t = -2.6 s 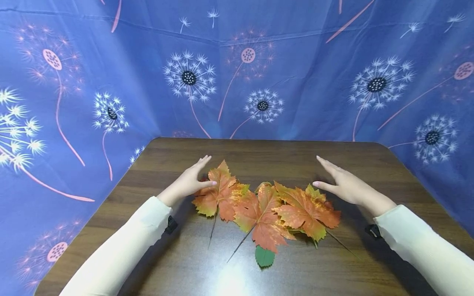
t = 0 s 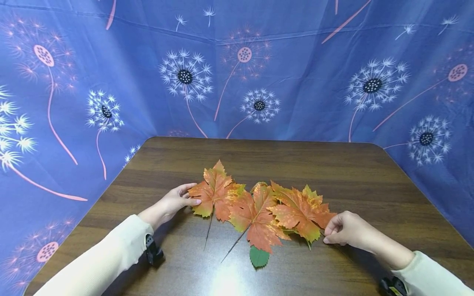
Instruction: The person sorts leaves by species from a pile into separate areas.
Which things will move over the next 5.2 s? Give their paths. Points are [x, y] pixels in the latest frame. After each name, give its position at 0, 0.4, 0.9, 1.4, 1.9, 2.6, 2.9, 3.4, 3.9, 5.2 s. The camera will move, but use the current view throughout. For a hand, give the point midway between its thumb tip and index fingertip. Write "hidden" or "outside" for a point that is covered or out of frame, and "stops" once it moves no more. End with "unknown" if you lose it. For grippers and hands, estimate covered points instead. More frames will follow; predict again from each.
orange maple leaf: [302, 211] [301, 212] [301, 211] [301, 209] [301, 205] [304, 196] [307, 188] [313, 177] [318, 168] [341, 152]
right hand: [333, 241] [334, 240] [334, 240] [335, 239] [336, 235] [335, 226] [335, 219] [340, 208] [341, 197] [358, 178]

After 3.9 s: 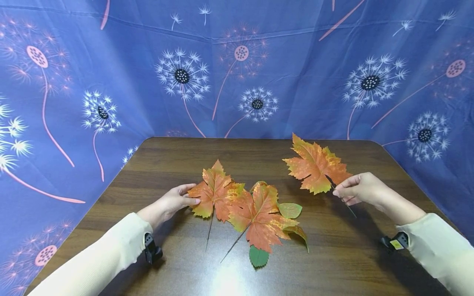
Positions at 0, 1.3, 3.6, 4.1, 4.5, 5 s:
orange maple leaf: [317, 166] [340, 150] hidden hidden [350, 160] [350, 160]
right hand: [340, 195] [357, 176] unknown

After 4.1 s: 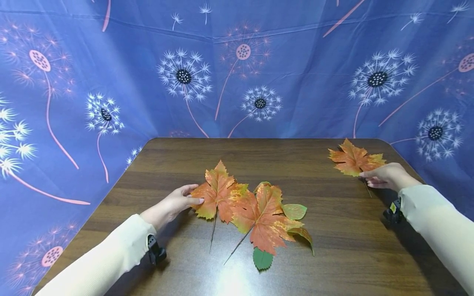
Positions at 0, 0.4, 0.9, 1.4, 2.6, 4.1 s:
left hand: [204, 194] [200, 195] [199, 199] [200, 202] [196, 215] [218, 230]

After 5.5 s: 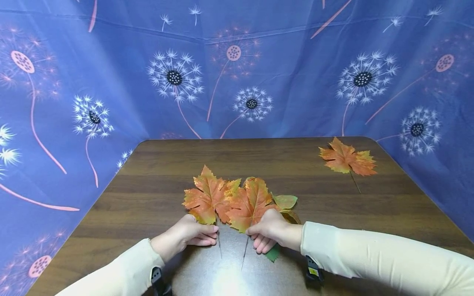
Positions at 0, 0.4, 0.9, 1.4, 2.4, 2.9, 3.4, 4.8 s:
orange maple leaf: [250, 205] [252, 206] [250, 206] [252, 206] [249, 204] [250, 204] [250, 198] [250, 190]
right hand: [254, 239] [257, 241] [259, 241] [261, 240] [258, 240] [258, 240] [255, 236] [255, 227]

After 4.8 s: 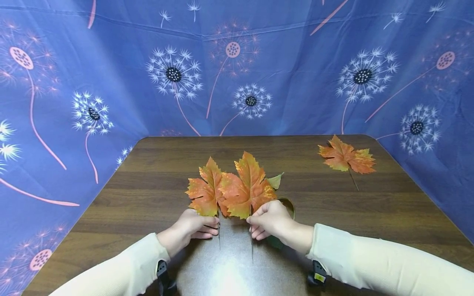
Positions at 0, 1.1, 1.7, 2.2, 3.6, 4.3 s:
orange maple leaf: [247, 187] [258, 164] [262, 154] [273, 147] [313, 144] [332, 145]
orange maple leaf: [210, 189] [211, 169] [220, 157] [232, 144] [274, 142] [285, 138]
left hand: [222, 224] [217, 203] [228, 191] [240, 179] [282, 170] [296, 164]
right hand: [253, 224] [261, 197] [268, 185] [277, 177] [312, 171] [332, 168]

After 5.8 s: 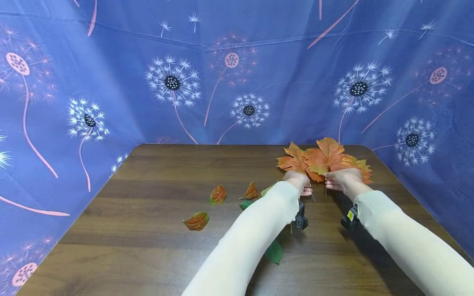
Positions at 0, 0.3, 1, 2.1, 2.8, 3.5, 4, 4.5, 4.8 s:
right hand: [332, 175] [331, 181] [331, 186] [325, 175] [318, 173] [311, 171] [304, 173] [296, 177] [294, 182]

